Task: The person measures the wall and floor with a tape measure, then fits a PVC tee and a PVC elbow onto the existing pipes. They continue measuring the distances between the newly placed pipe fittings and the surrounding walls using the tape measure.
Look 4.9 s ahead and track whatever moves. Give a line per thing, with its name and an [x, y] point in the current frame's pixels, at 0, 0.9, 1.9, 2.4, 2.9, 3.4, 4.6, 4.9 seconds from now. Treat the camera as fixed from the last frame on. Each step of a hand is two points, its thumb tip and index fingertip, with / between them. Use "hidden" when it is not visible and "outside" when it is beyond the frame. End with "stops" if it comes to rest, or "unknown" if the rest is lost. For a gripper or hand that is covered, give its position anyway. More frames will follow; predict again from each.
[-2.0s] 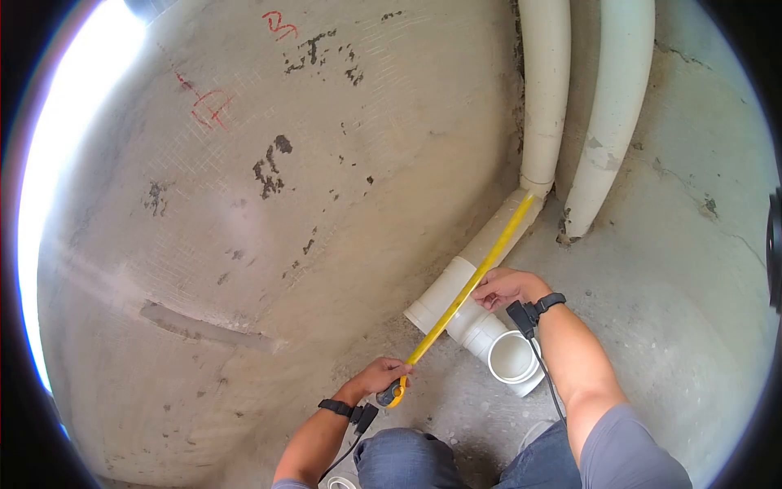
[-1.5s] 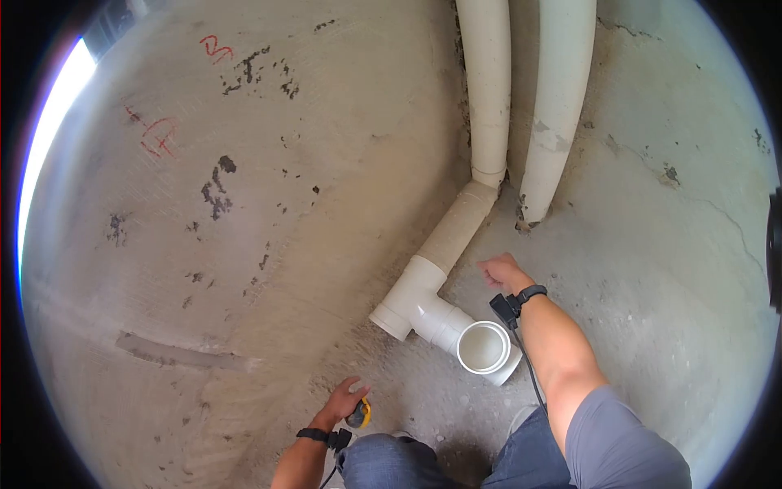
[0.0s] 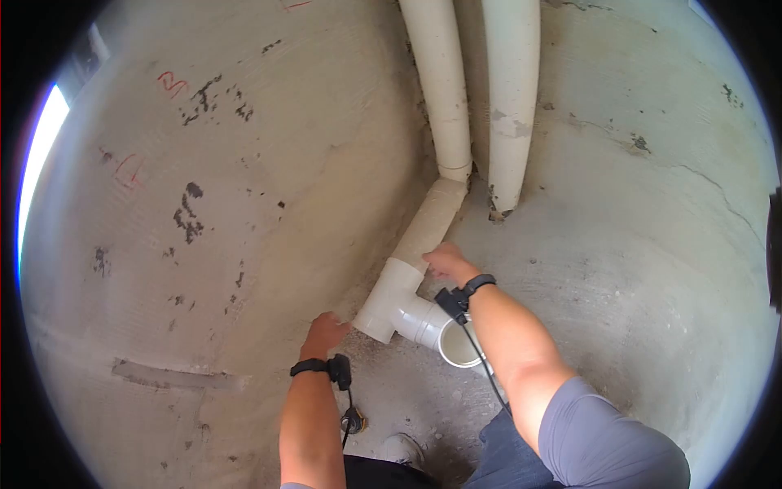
left hand: [351, 327]/[339, 325] [361, 326]/[350, 323] [365, 325]/[355, 322] [366, 326]/[355, 323] [367, 327]/[356, 323] [367, 326]/[356, 322] [350, 332]/[340, 329] [346, 332]/[334, 328]
right hand: [420, 256]/[428, 263] [416, 263]/[423, 269] [420, 267]/[426, 270] [422, 267]/[428, 271] [422, 269]/[428, 273] stops

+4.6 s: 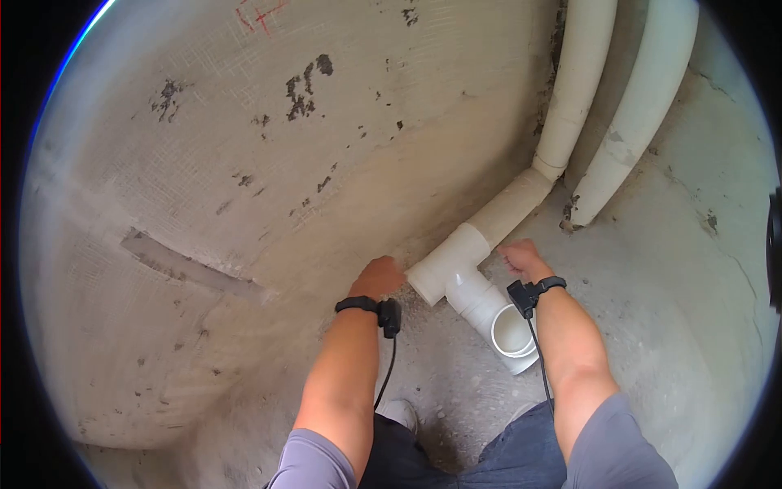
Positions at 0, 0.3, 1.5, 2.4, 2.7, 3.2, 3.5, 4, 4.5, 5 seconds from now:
right hand: [499, 248]/[503, 254] [497, 247]/[503, 254] [499, 247]/[506, 256] [512, 237]/[517, 244] [492, 230]/[500, 243] [533, 163]/[535, 183] unknown

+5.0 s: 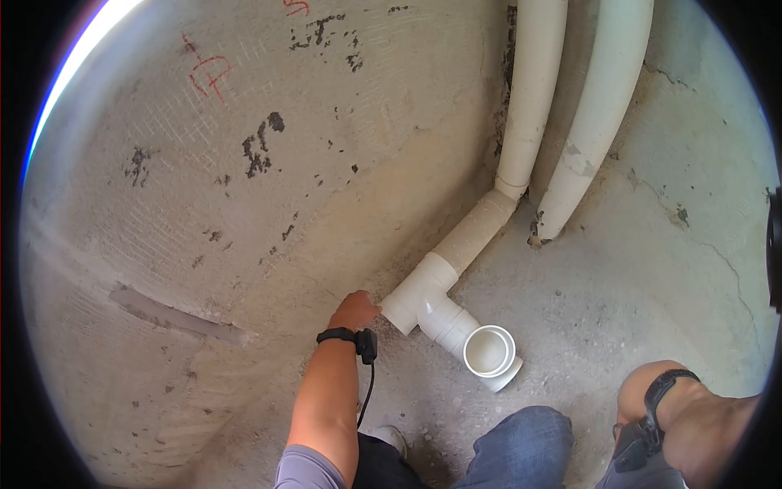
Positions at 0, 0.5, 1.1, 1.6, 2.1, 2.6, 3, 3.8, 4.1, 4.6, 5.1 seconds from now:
left hand: [379, 310]/[367, 305] [373, 310]/[360, 306] [357, 314]/[347, 310] [365, 316]/[356, 309] [392, 327]/[377, 297] [397, 328]/[388, 295] [408, 328]/[387, 295] stops

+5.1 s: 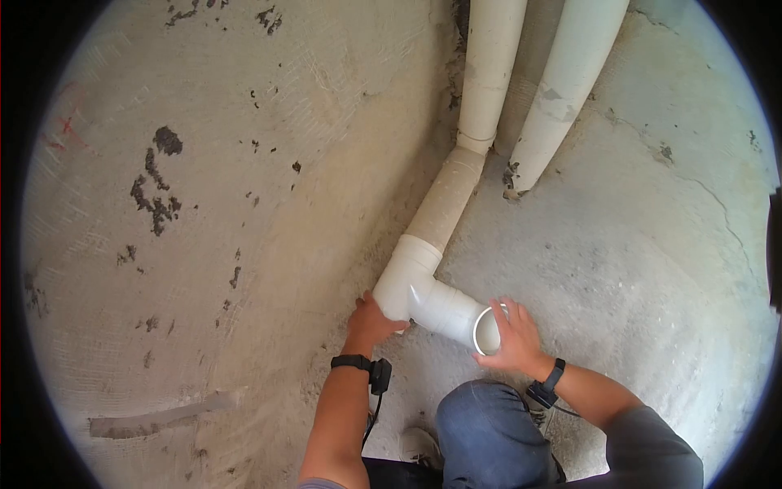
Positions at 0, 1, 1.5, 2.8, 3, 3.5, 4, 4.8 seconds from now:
yellow and black tape measure: [366, 420] [366, 420] [366, 420] [364, 418] [365, 413] [533, 313] [627, 381] [597, 377]
left hand: [405, 327]/[368, 296] [395, 340]/[363, 303] [397, 337]/[365, 302] [375, 434]/[355, 410] [377, 426]/[357, 402] [539, 327]/[523, 279] [355, 254]/[359, 257] [333, 261]/[333, 256]
right hand: [482, 353]/[497, 302] [501, 368]/[530, 313] [529, 384]/[552, 344] [570, 353]/[575, 331] [571, 338]/[575, 313] [520, 287]/[500, 289] [599, 372]/[596, 375] [577, 365]/[576, 367]

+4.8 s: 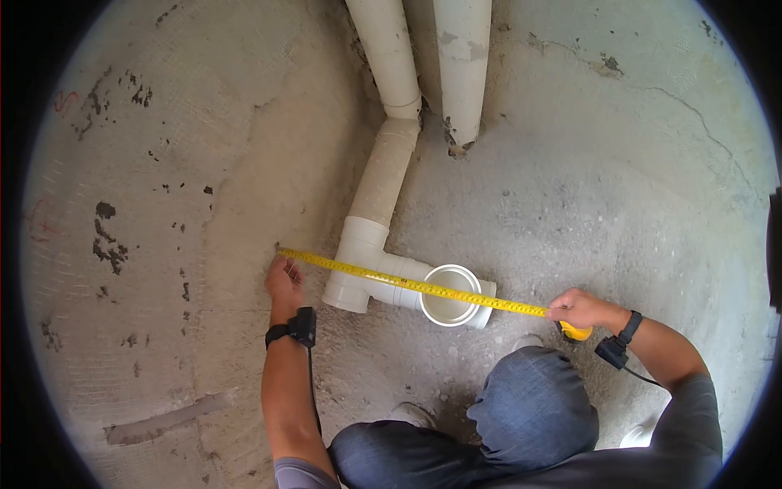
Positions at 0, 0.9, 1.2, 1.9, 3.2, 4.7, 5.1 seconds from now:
yellow and black tape measure: [574, 329] [573, 329] [572, 330] [594, 334] [597, 343] [570, 323] [489, 323]
left hand: [282, 259]/[284, 254] [358, 301]/[359, 287] [395, 340]/[383, 303] [250, 270]/[228, 251] [252, 245]/[228, 227] [374, 275]/[364, 259] [454, 302]/[456, 293]
right hand: [550, 317]/[551, 319] [548, 318]/[551, 320] [548, 317]/[554, 323] [573, 312]/[572, 320] [576, 318]/[576, 328] [548, 298]/[544, 312] [469, 270]/[463, 283]

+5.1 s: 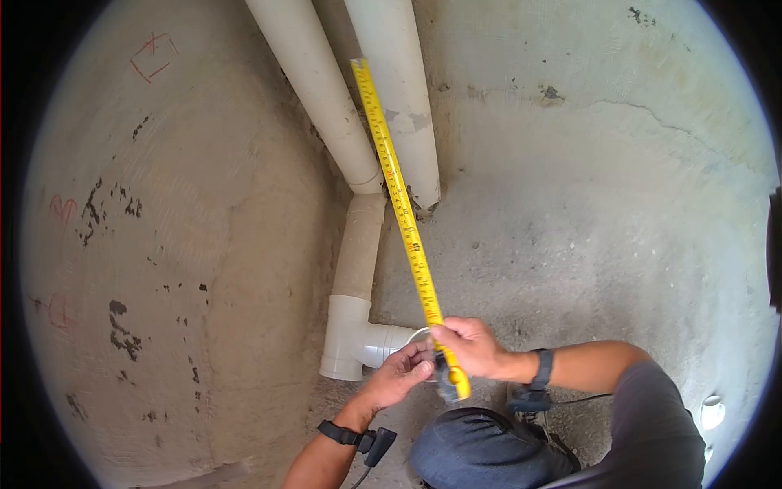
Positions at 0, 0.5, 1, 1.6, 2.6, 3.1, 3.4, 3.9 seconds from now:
yellow and black tape measure: [451, 378] [410, 431] [416, 425] [415, 418] [409, 420] [409, 421] [409, 421] [396, 421]
left hand: [428, 362]/[432, 352] [415, 402]/[425, 407] [416, 394]/[427, 401] [416, 389]/[427, 395] [410, 392]/[421, 397] [410, 392]/[421, 398] [410, 392]/[421, 398] [405, 391]/[416, 395]
right hand: [436, 333]/[434, 344] [412, 358]/[415, 368] [414, 350]/[421, 361] [440, 319]/[446, 336] [448, 346]/[456, 335] [447, 348]/[456, 337] [461, 335]/[469, 330] [518, 346]/[529, 339]

